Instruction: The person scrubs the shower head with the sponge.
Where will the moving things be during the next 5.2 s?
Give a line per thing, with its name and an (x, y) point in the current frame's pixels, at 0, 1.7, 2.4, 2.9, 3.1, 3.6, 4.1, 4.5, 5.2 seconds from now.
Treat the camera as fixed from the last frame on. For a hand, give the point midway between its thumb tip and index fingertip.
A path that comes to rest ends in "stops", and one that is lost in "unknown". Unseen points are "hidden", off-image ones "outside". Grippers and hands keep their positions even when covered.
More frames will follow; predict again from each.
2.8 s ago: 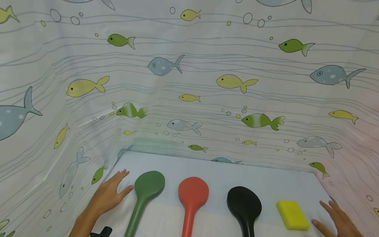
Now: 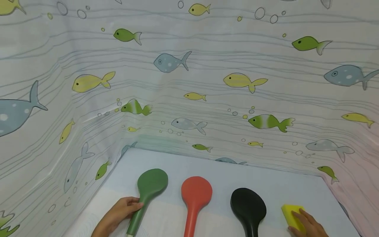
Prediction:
green shower head: (149, 190) (150, 191) (153, 185) (164, 180) (176, 176) (208, 181) (219, 190) (222, 187) (223, 192)
yellow sponge: (295, 217) (295, 218) (294, 215) (289, 202) (283, 196) (265, 185) (238, 191) (227, 195) (240, 190)
left hand: (136, 204) (140, 204) (143, 200) (153, 192) (165, 189) (196, 190) (211, 199) (211, 198) (212, 201)
right hand: (288, 221) (287, 222) (289, 216) (284, 205) (279, 200) (259, 189) (230, 199) (220, 205) (232, 198)

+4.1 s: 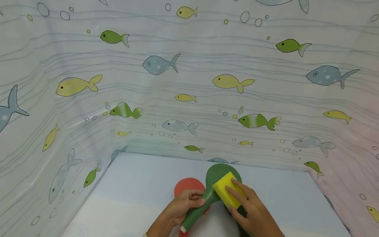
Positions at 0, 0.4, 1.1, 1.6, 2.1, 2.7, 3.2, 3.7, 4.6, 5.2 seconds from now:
green shower head: (212, 190) (214, 187) (216, 192) (218, 194) (221, 197) (223, 198) (228, 191) (230, 191) (228, 207) (223, 196)
yellow sponge: (230, 190) (219, 194) (232, 188) (242, 185) (252, 184) (269, 182) (218, 200) (220, 199) (249, 182) (272, 181)
left hand: (204, 199) (204, 199) (205, 202) (206, 204) (207, 207) (207, 209) (210, 210) (211, 211) (211, 214) (210, 209)
right hand: (223, 198) (213, 205) (224, 198) (237, 192) (248, 188) (263, 186) (213, 210) (215, 209) (246, 188) (267, 185)

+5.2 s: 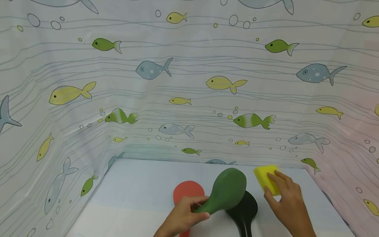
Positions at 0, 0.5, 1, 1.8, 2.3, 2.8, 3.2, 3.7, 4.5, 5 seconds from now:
green shower head: (221, 197) (222, 195) (222, 187) (222, 190) (220, 200) (226, 200) (225, 198) (222, 188) (227, 193) (222, 188)
yellow sponge: (269, 180) (222, 193) (212, 196) (220, 193) (236, 187) (254, 182) (260, 183) (268, 174) (262, 173) (256, 178)
left hand: (208, 210) (210, 209) (209, 206) (209, 211) (211, 211) (213, 211) (212, 211) (208, 203) (211, 205) (207, 201)
right hand: (264, 184) (217, 203) (209, 209) (218, 203) (232, 193) (252, 182) (260, 180) (272, 172) (264, 174) (256, 182)

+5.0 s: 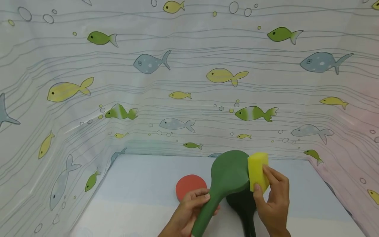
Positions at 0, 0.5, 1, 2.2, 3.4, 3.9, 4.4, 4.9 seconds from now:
green shower head: (224, 182) (219, 181) (216, 175) (228, 192) (231, 195) (226, 186) (229, 191) (232, 197)
yellow sponge: (258, 172) (242, 180) (218, 192) (263, 175) (243, 181) (230, 210) (261, 181) (257, 174)
left hand: (209, 196) (208, 193) (204, 188) (219, 208) (222, 210) (214, 200) (218, 204) (223, 208)
right hand: (258, 176) (238, 190) (216, 205) (263, 185) (243, 193) (227, 224) (261, 193) (254, 185)

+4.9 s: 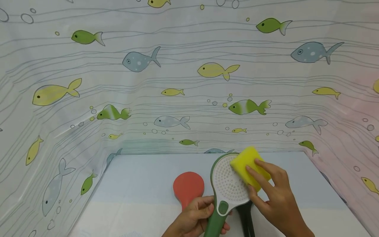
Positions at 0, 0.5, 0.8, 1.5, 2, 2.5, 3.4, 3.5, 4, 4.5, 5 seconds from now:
green shower head: (227, 192) (225, 191) (225, 191) (220, 180) (219, 182) (222, 183) (216, 178) (215, 178) (212, 176) (211, 177) (208, 177)
yellow sponge: (250, 169) (243, 173) (240, 176) (229, 202) (251, 175) (256, 160) (240, 177) (238, 178) (229, 192) (221, 206) (207, 204)
left hand: (219, 204) (219, 204) (218, 203) (212, 197) (212, 193) (215, 196) (208, 189) (207, 189) (204, 188) (202, 187) (199, 185)
right hand: (247, 179) (242, 183) (239, 185) (230, 213) (253, 185) (254, 170) (238, 188) (236, 189) (227, 206) (221, 221) (207, 216)

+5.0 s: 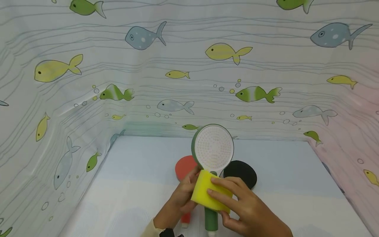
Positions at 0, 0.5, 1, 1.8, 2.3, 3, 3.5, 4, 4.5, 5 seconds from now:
green shower head: (213, 165) (205, 159) (203, 160) (213, 166) (207, 164) (210, 169) (210, 172) (208, 172) (205, 167) (203, 168)
yellow sponge: (211, 192) (211, 209) (226, 236) (214, 196) (209, 232) (243, 187) (236, 172) (232, 173) (217, 186) (215, 216)
left hand: (203, 172) (199, 166) (197, 167) (204, 175) (201, 168) (203, 173) (203, 174) (200, 174) (195, 172) (193, 166)
right hand: (212, 203) (208, 220) outside (215, 208) outside (246, 197) (237, 184) (233, 184) (219, 197) (213, 230)

